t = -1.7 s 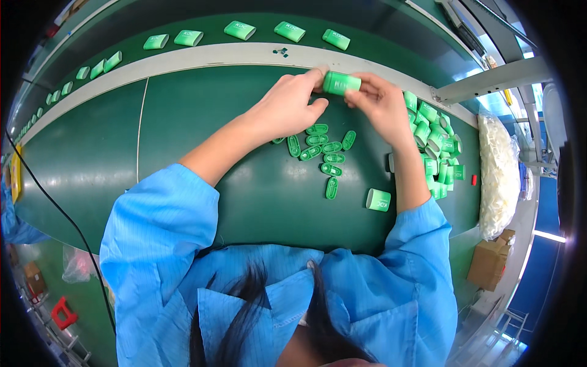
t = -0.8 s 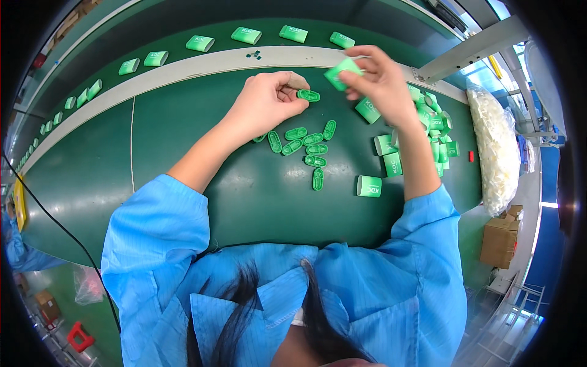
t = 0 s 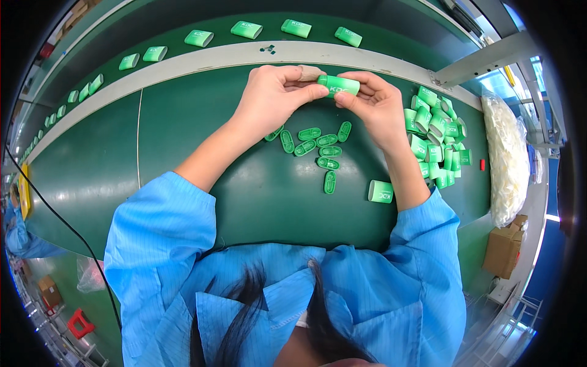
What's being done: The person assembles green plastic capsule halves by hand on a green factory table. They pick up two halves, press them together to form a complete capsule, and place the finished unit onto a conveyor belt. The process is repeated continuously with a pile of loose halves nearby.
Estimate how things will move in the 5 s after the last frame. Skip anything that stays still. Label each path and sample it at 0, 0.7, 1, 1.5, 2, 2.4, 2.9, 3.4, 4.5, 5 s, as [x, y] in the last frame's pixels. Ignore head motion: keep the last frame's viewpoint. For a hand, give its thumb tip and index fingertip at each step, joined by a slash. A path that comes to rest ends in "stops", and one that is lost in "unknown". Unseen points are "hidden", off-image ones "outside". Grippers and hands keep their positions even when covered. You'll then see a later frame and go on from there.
green capsule shell: [342, 86] [341, 78] [376, 36] [373, 41] stops
green capsule shell: [381, 192] [381, 192] [381, 192] [381, 192] [372, 73] [360, 85] [346, 74] [353, 73] stops
green oval end cap: hidden hidden hidden [318, 110] [339, 104] [332, 89] [324, 71] [322, 62] [331, 71] [336, 69]
left hand: [320, 90]/[320, 77] [329, 94]/[329, 60] [278, 99]/[288, 77] [311, 114]/[315, 105] [317, 91]/[323, 83] [326, 93]/[334, 79] [323, 78]/[327, 62] [328, 75]/[329, 59] [325, 75]/[326, 67] [328, 80]/[334, 61]
right hand: [338, 95]/[338, 77] [343, 85]/[348, 69] [375, 36]/[382, 33] [388, 197]/[379, 166] [371, 78]/[372, 66] [359, 91]/[362, 78] [345, 78]/[346, 65] [350, 79]/[349, 66] stops

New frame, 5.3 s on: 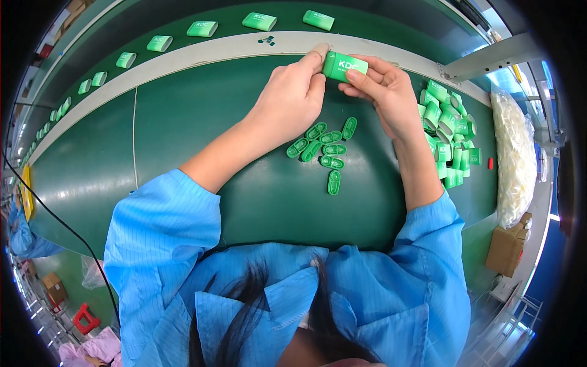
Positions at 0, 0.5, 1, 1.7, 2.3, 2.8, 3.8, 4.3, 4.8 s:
green capsule shell: [348, 68] [347, 62] [279, 12] stops
green capsule shell: [390, 110] [390, 110] [390, 110] [373, 82] [356, 77] [355, 75] [373, 24] stops
green capsule shell: hidden hidden hidden hidden hidden hidden hidden [413, 84] [342, 71]
green oval end cap: hidden hidden hidden [331, 78] [333, 66] [338, 73] hidden hidden hidden
green oval end cap: hidden hidden hidden hidden hidden hidden [296, 105] [323, 78] [323, 73]
left hand: [320, 77]/[326, 52] [325, 86]/[324, 43] [342, 125]/[357, 109] [333, 89]/[339, 73] [335, 75]/[336, 62] [334, 83]/[336, 64] [293, 99]/[292, 76] [320, 85]/[316, 73] [323, 83]/[319, 73]
right hand: [349, 73]/[345, 62] [347, 68]/[350, 54] [374, 28]/[378, 20] [362, 92]/[369, 78] [349, 83]/[346, 72] [350, 86]/[351, 68] [392, 33]/[399, 29] [410, 76]/[418, 76] [343, 78]/[345, 66]

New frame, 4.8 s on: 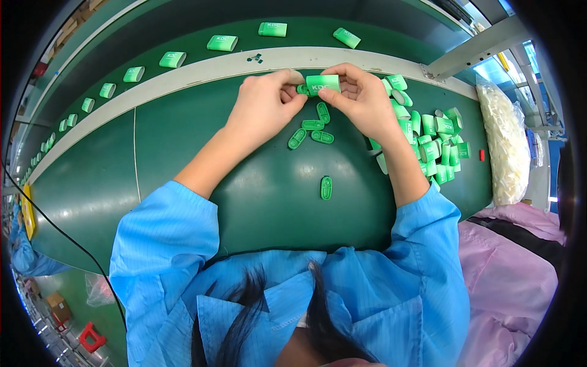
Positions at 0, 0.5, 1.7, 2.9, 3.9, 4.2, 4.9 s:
green capsule shell: [323, 84] [323, 86] [360, 43] [322, 41] stops
green capsule shell: hidden hidden hidden [340, 84] [332, 85] [336, 85] [334, 67]
green oval end cap: [303, 90] [304, 78] hidden hidden hidden hidden hidden
green oval end cap: hidden hidden [329, 89] [292, 89] [312, 81] [318, 80] [319, 67]
left hand: [303, 101]/[298, 90] [305, 83]/[302, 72] [320, 90]/[332, 81] [291, 94]/[295, 81] [312, 90]/[310, 77] [317, 90]/[316, 72] [318, 92]/[314, 68]
right hand: [324, 93]/[325, 79] [321, 91]/[319, 79] [364, 39]/[368, 40] [335, 94]/[337, 74] [330, 93]/[327, 81] [336, 94]/[335, 79] [338, 72]/[340, 63]

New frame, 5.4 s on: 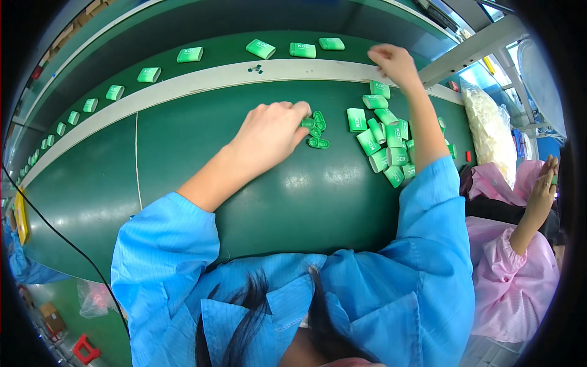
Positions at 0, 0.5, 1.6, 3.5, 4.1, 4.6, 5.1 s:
green capsule shell: [380, 89] [327, 84] [316, 92] [319, 42] stops
green capsule shell: [375, 101] [375, 101] [375, 101] [318, 92] [315, 88] [329, 82] [339, 83]
green oval end cap: [307, 122] [304, 102] [300, 90] hidden hidden hidden hidden
green oval end cap: [319, 120] [319, 120] [319, 120] [302, 85] [295, 85] hidden hidden
left hand: [302, 133]/[302, 119] [304, 108]/[301, 98] [299, 99]/[298, 83] [302, 96]/[304, 86] [299, 97]/[300, 90] [308, 101]/[304, 94] [323, 101]/[317, 96]
right hand: [370, 55]/[375, 53] [329, 86]/[337, 74] [317, 100]/[315, 85] [318, 96]/[317, 85] [313, 96]/[313, 83] [332, 92]/[332, 80] [338, 96]/[334, 87]

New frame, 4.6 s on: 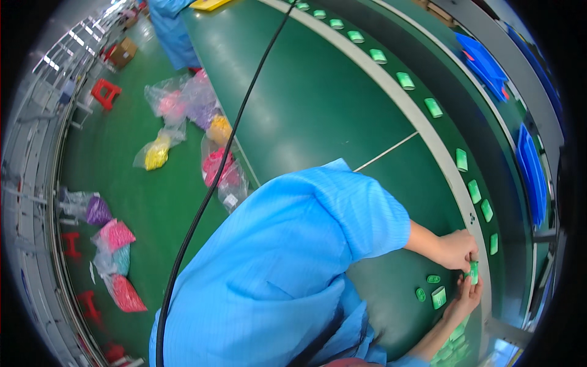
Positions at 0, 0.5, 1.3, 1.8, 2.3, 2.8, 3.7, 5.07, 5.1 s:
green capsule shell: [474, 272] [471, 277] [470, 284] [468, 284] [464, 290] [492, 270] [504, 279] stops
green capsule shell: [438, 297] [438, 297] [438, 297] [438, 297] [438, 297] [438, 297] [468, 285] [464, 280] [464, 280]
green oval end cap: [434, 279] [434, 279] [434, 279] [434, 279] [434, 279] [434, 279] [463, 270] stops
left hand: [464, 269]/[467, 264] [462, 275]/[463, 269] [460, 280]/[464, 271] [456, 282]/[461, 272] [449, 284]/[460, 273] [444, 277]/[444, 273] [461, 271]/[468, 262] [455, 270]/[464, 263] [454, 268]/[463, 262]
right hand: [469, 277]/[475, 271] [466, 281]/[469, 273] [468, 282]/[473, 277] [464, 282]/[468, 276] [460, 285]/[464, 281] [493, 274]/[497, 274] [467, 285]/[470, 277] [454, 278]/[462, 271] [454, 277]/[462, 270]

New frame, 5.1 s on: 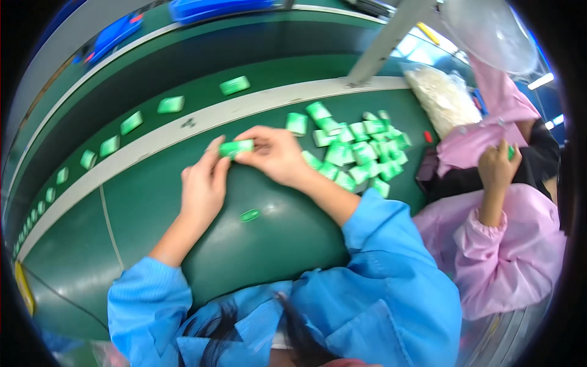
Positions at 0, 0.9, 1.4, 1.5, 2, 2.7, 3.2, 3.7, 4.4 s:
green capsule shell: [238, 148] [266, 70] [254, 81] stops
green capsule shell: [296, 124] [296, 124] [285, 119] [277, 124] [249, 138] [250, 139] [244, 145] [260, 135] [276, 78]
green oval end cap: [250, 216] [253, 213] [239, 152] [236, 149] [231, 137] [236, 140] [233, 144] hidden hidden
left hand: [225, 158]/[223, 140] [255, 213]/[254, 196] [240, 153]/[243, 136] [236, 148]/[239, 131] [234, 145]/[235, 136] [240, 150]/[237, 136] [229, 151]/[229, 135] [256, 150]/[245, 130] [265, 134]/[250, 107]
right hand: [238, 156]/[235, 142] [275, 68]/[281, 60] [288, 122]/[304, 115] [279, 129]/[288, 118] [254, 142]/[252, 136] [256, 147]/[252, 136] [249, 154]/[247, 144] [264, 143]/[260, 131] [283, 73]/[290, 66]

